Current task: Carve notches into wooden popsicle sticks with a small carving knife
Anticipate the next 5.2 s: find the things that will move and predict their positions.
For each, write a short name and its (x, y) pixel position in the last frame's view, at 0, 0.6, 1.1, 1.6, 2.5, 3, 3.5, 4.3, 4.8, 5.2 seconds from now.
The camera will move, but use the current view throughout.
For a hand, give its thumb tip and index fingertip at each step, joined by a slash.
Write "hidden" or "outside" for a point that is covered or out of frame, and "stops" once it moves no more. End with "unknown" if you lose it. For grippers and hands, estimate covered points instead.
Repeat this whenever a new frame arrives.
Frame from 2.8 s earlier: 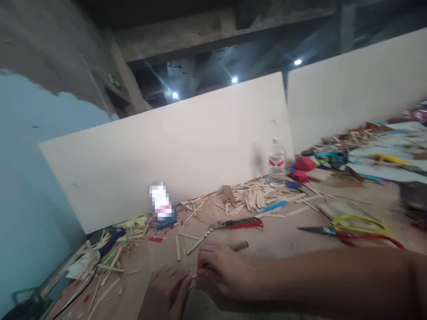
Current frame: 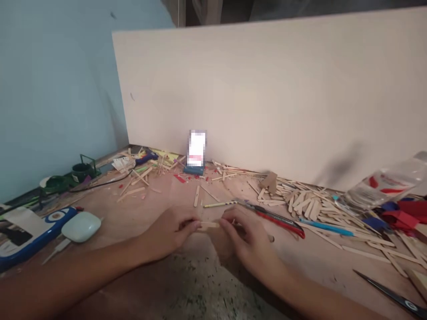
wooden popsicle stick: (209, 225) (205, 242) (205, 235) (205, 235) (209, 244) (206, 242) (204, 242) stops
carving knife with olive wooden handle: (270, 237) (239, 227) (236, 215) (240, 217) (239, 226) (236, 229) (236, 233) (237, 239) stops
left hand: (201, 223)/(198, 234) (194, 233)/(204, 234) (196, 234)/(198, 241) (194, 229)/(197, 235) (196, 238)/(198, 245) (196, 238)/(198, 244) (197, 234)/(198, 244) (195, 234)/(199, 245) (191, 230)/(201, 244) (190, 232)/(202, 244)
right hand: (223, 218)/(222, 230) (231, 224)/(234, 228) (233, 213)/(231, 215) (232, 211)/(226, 202) (216, 228)/(214, 226) (212, 233)/(214, 234) (211, 236)/(210, 236) (208, 240)/(209, 240) stops

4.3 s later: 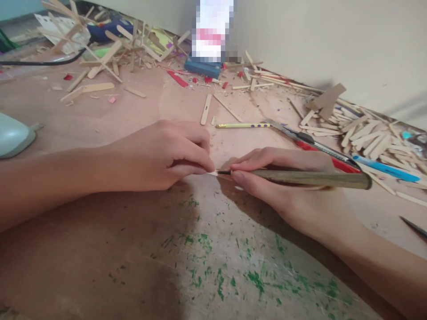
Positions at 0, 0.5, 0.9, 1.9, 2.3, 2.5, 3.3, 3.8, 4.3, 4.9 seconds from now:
wooden popsicle stick: (218, 174) (217, 174) (217, 174) (223, 168) (219, 176) (219, 175) (216, 173) (226, 173) (222, 177) (221, 177)
carving knife with olive wooden handle: (296, 178) (296, 178) (298, 178) (305, 181) (302, 180) (301, 181) (309, 168) (315, 168) (302, 173) (303, 182)
left hand: (207, 161)/(211, 176) (199, 156)/(214, 174) (198, 157)/(215, 174) (219, 183)/(214, 193) (224, 195)/(235, 156) (222, 197)/(233, 157) (214, 194)/(231, 156) (208, 168)/(217, 184) (205, 164)/(216, 182) (204, 165)/(216, 182)
right hand: (229, 172)/(230, 172) (229, 172)/(229, 171) (232, 172)/(231, 168) (236, 169)/(235, 171) (236, 169)/(236, 173) (236, 169)/(236, 175) (249, 158)/(248, 164) (247, 161)/(247, 161) (239, 173)/(233, 168) (237, 176)/(233, 176)

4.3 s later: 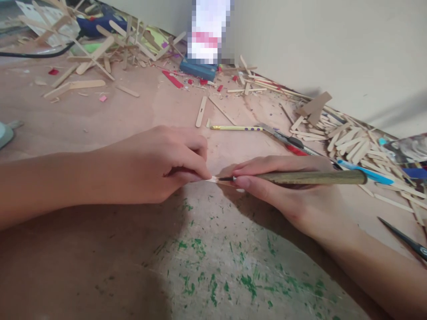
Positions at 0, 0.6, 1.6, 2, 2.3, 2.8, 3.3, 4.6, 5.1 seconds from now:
wooden popsicle stick: (216, 180) (216, 180) (218, 180) (216, 185) (217, 190) (215, 188) (214, 188) (214, 190) (222, 194)
carving knife with olive wooden handle: (294, 179) (294, 187) (299, 175) (297, 178) (316, 177) (303, 191) (299, 192) (312, 190) (307, 187)
left hand: (200, 168)/(210, 186) (198, 168)/(210, 186) (197, 166)/(211, 187) (204, 184)/(216, 192) (214, 187)/(216, 187) (212, 200)/(233, 173) (213, 202)/(233, 173) (210, 200)/(229, 173) (203, 180)/(207, 195)
right hand: (233, 177)/(228, 171) (232, 180)/(228, 180) (237, 175)/(234, 171) (236, 170)/(234, 169) (247, 166)/(244, 167) (236, 180)/(231, 181) (235, 181)/(230, 181) (244, 175)/(243, 177) (240, 181)/(238, 174)

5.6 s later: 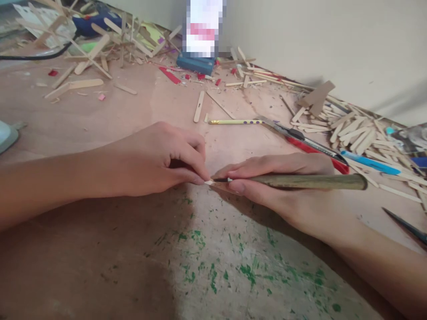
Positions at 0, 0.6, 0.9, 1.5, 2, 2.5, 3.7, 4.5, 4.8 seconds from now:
carving knife with olive wooden handle: (291, 181) (289, 184) (290, 187) (289, 183) (289, 182) (289, 182) (290, 193) (294, 194) (295, 195)
left hand: (202, 174)/(209, 184) (201, 171)/(207, 184) (198, 176)/(194, 193) (201, 184)/(182, 192) (202, 184)/(182, 193) (202, 183)/(184, 194) (200, 188)/(184, 193) (199, 187)/(180, 192) (199, 188)/(178, 192)
right hand: (226, 182)/(222, 175) (223, 182)/(220, 176) (222, 183)/(222, 180) (222, 181)/(220, 176) (223, 180)/(221, 175) (224, 180)/(220, 173) (223, 186)/(225, 187) (226, 188)/(226, 189) (227, 187)/(229, 189)

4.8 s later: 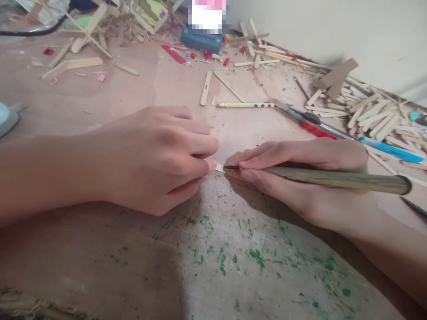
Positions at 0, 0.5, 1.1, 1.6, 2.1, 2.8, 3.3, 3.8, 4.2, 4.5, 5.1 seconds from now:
wooden popsicle stick: (223, 170) (223, 170) (226, 171) (227, 171) (228, 170) (229, 168) (231, 169) (235, 168) (230, 174) stops
carving knife with olive wooden handle: (318, 177) (323, 179) (331, 183) (335, 187) (342, 201) (337, 187) (333, 183) (319, 172) (315, 157) stops
left hand: (208, 172)/(186, 178) (206, 173)/(188, 178) (208, 175)/(193, 179) (208, 176)/(196, 178) (211, 172)/(192, 180) (224, 200)/(203, 214) (222, 188)/(208, 199) (234, 188)/(228, 186) (238, 197)/(240, 143) (235, 196)/(239, 142) (235, 200)/(238, 142)
right hand: (239, 171)/(240, 174) (240, 171)/(240, 174) (245, 175)/(246, 179) (247, 176)/(247, 181) (247, 187)/(249, 190) (243, 177)/(240, 174) (246, 166)/(243, 170) (241, 162)/(241, 165) (244, 159)/(241, 156) stops

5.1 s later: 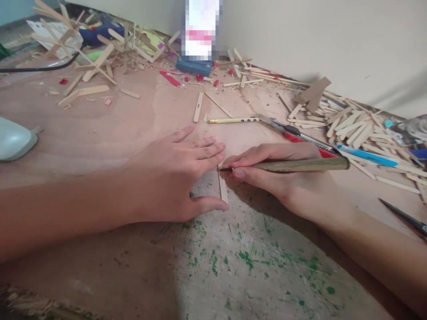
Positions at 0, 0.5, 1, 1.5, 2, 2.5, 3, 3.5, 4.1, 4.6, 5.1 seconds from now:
wooden popsicle stick: (223, 183) (223, 181) (223, 180) (223, 180) (223, 178) (219, 176) (227, 170) (229, 179) (224, 177) (222, 177) (220, 177)
carving knife with olive wooden handle: (286, 166) (286, 165) (286, 163) (286, 163) (287, 164) (303, 156) (324, 147) (309, 143) (286, 161) (280, 163) (281, 167)
left hand: (225, 206)/(227, 154) (233, 205)/(234, 154) (230, 201)/(234, 151) (231, 201)/(232, 148) (230, 202)/(231, 149) (221, 189)/(234, 149) (216, 182)/(222, 179) (207, 181)/(216, 188) (200, 165)/(210, 179) (201, 165)/(210, 181) (197, 163)/(213, 179)
right hand: (230, 171)/(228, 166) (232, 168)/(231, 168) (235, 167)/(233, 168) (234, 167)/(230, 164) (236, 167)/(235, 169) (251, 155)/(247, 165) (267, 133)/(264, 158) (265, 145)/(259, 142) (238, 155)/(240, 176) (234, 159)/(238, 179) (235, 160)/(237, 179)

